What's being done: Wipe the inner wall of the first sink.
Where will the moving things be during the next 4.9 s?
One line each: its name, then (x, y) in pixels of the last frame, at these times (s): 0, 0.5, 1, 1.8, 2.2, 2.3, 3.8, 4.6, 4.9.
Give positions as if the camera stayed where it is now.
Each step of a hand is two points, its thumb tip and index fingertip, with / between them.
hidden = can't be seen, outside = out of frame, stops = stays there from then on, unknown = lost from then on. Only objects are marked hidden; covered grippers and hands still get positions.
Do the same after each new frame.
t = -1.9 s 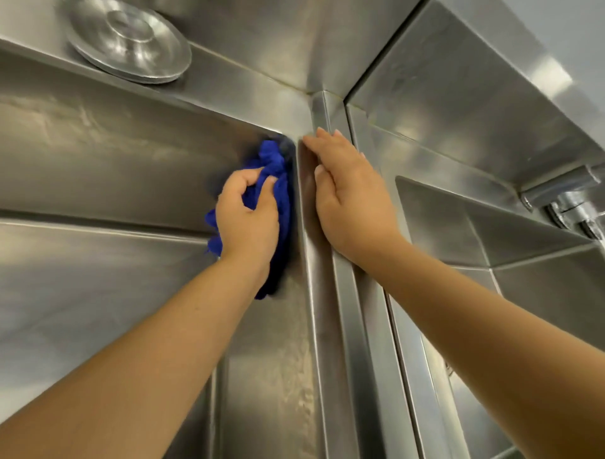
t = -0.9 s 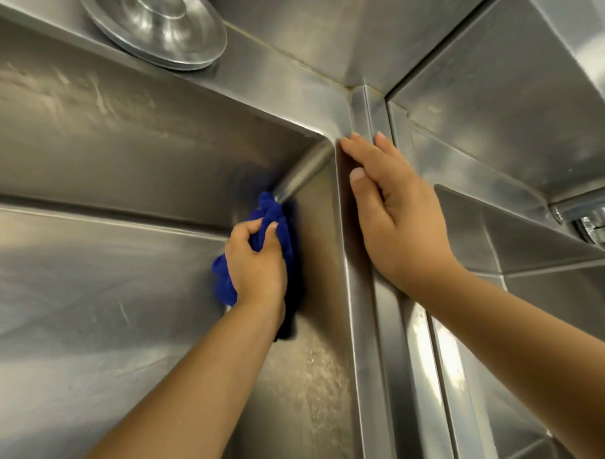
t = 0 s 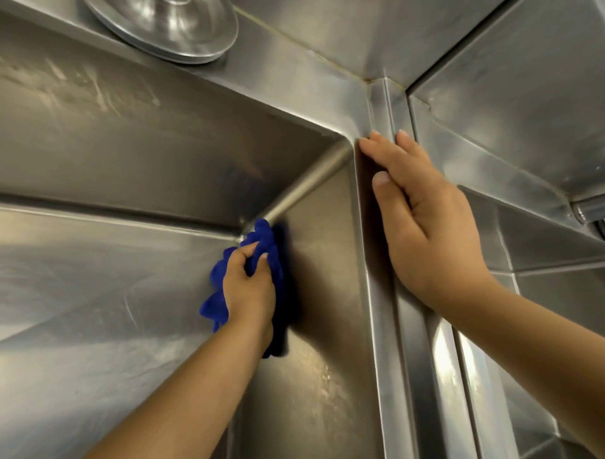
blue cleaning cloth: (255, 274) (259, 295) (313, 333) (313, 347) (300, 348) (285, 325) (249, 340) outside (293, 455)
left hand: (261, 253)/(262, 242) (262, 277)/(261, 263) (340, 303)/(344, 286) (334, 327)/(339, 315) (327, 331)/(331, 314) (299, 304)/(303, 288) (254, 321)/(259, 303) outside/(358, 430) (316, 405)/(325, 403)
right hand: (387, 175)/(365, 138) (388, 176)/(363, 141) (392, 262)/(369, 205) (398, 260)/(372, 204) (396, 260)/(372, 203) (395, 260)/(371, 204) (390, 252)/(375, 203) (409, 330)/(377, 261) (412, 337)/(389, 273)

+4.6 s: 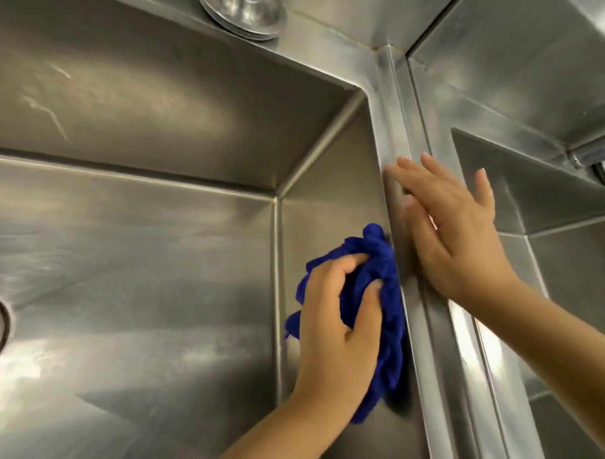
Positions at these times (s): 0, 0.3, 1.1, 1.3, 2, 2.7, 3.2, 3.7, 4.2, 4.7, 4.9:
blue cleaning cloth: (357, 303) (338, 299) (319, 292) (336, 295) (294, 300) (318, 332) (342, 365) (343, 359) (345, 367) (338, 362) (318, 350)
left hand: (385, 283)/(381, 257) (351, 275)/(358, 259) (331, 266)/(328, 254) (349, 270)/(346, 258) (302, 279)/(303, 270) (309, 296)/(309, 287) (342, 330)/(346, 321) (353, 326)/(357, 318) (351, 328)/(351, 319) (347, 330)/(348, 319) (322, 324)/(322, 313)
right hand: (411, 197)/(388, 166) (414, 210)/(397, 175) (411, 210)/(396, 177) (414, 210)/(397, 177) (412, 213)/(398, 178) (410, 216)/(395, 179) (419, 270)/(400, 227) stops

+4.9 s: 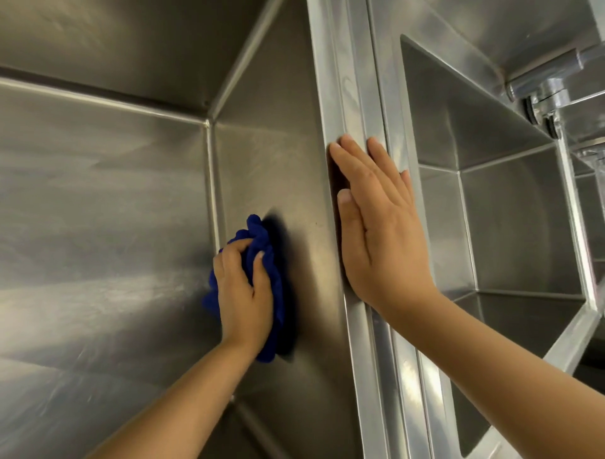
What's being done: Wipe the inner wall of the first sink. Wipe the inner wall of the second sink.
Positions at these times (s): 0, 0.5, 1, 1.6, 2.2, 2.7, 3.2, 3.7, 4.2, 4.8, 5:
blue cleaning cloth: (255, 279) (232, 293) (302, 372) (268, 353) (232, 345) (272, 397) outside hidden hidden hidden hidden
left hand: (259, 255)/(259, 243) (232, 271)/(225, 252) (322, 343)/(324, 322) (274, 327)/(270, 302) (236, 327)/(227, 297) (270, 390)/(269, 362) (272, 453)/(294, 404) unknown
right hand: (352, 189)/(339, 145) (350, 190)/(339, 148) (355, 247)/(340, 195) (350, 244)/(340, 197) (353, 243)/(343, 197) (351, 244)/(343, 197) (346, 258)/(333, 206) unknown

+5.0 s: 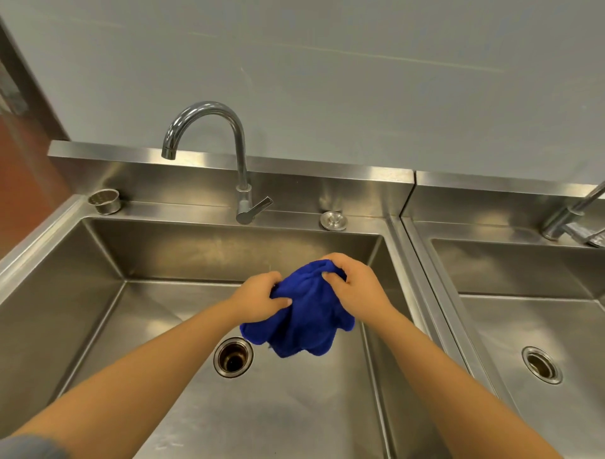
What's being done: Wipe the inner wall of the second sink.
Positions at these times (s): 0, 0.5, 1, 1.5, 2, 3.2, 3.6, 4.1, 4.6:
blue cleaning cloth: (302, 310) (298, 315) (289, 320) (289, 333) (291, 304) (359, 255) (357, 256) (357, 259) (353, 260)
left hand: (289, 298)/(283, 295) (297, 290)/(292, 299) (301, 298)/(298, 283) (274, 289)/(273, 285) (265, 262)/(272, 252) (292, 320)/(311, 291) (289, 329)/(314, 302) stops
right hand: (328, 270)/(315, 264) (337, 277)/(344, 262) (283, 331)/(289, 297) (281, 313)/(292, 299) (288, 303)/(291, 279) (352, 247)/(366, 248) (352, 258)/(362, 252) (352, 264)/(362, 255) (348, 268)/(354, 256)

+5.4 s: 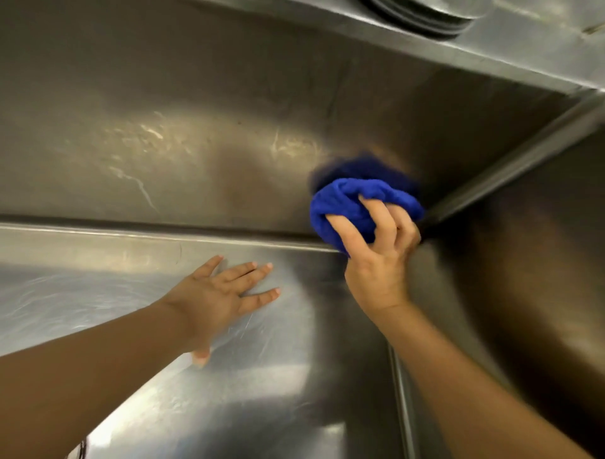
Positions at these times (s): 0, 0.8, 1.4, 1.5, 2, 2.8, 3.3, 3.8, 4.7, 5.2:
blue cleaning cloth: (362, 208) (365, 146) (325, 102) (316, 166) (289, 142) (248, 225) (256, 191) (227, 198) (182, 202) (209, 239)
left hand: (206, 354)/(280, 284) (188, 350)/(246, 269) (141, 345)/(202, 260) (141, 344)/(201, 261) (138, 342)/(204, 260) (132, 346)/(202, 262) (136, 343)/(185, 253) (75, 354)/(118, 254) stops
right hand: (363, 224)/(334, 204) (359, 178)/(338, 143) (330, 140)/(304, 99) (317, 192)/(286, 166) (291, 169)/(256, 147) (261, 249)/(230, 223) (280, 226)/(232, 190) (257, 234)/(206, 201) (198, 231)/(159, 208) (229, 273)/(190, 238)

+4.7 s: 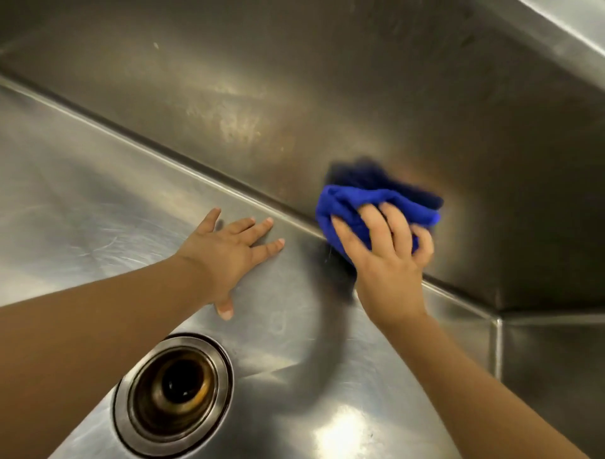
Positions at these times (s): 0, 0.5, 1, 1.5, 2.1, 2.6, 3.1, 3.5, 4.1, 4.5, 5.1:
blue cleaning cloth: (371, 216) (356, 250) (456, 124) (417, 61) (348, 127) (317, 134) (291, 137) (282, 69) (226, 9) (233, 129) outside
left hand: (226, 309)/(282, 234) (226, 311)/(281, 236) (200, 300)/(238, 217) (192, 294)/(229, 213) (196, 295)/(230, 212) (140, 263)/(168, 175) (138, 259)/(164, 175) (138, 260)/(163, 176) (137, 259)/(163, 175) (138, 258)/(162, 175) (85, 241)/(107, 148)
right hand: (373, 245)/(347, 214) (361, 287)/(340, 243) (449, 181)/(457, 101) (412, 101)/(419, 12) (359, 170)/(326, 105) (334, 176)/(294, 113) (309, 177)/(270, 116) (291, 115)/(252, 40) (240, 57)/outside (254, 167)/(207, 113) (149, 2)/outside

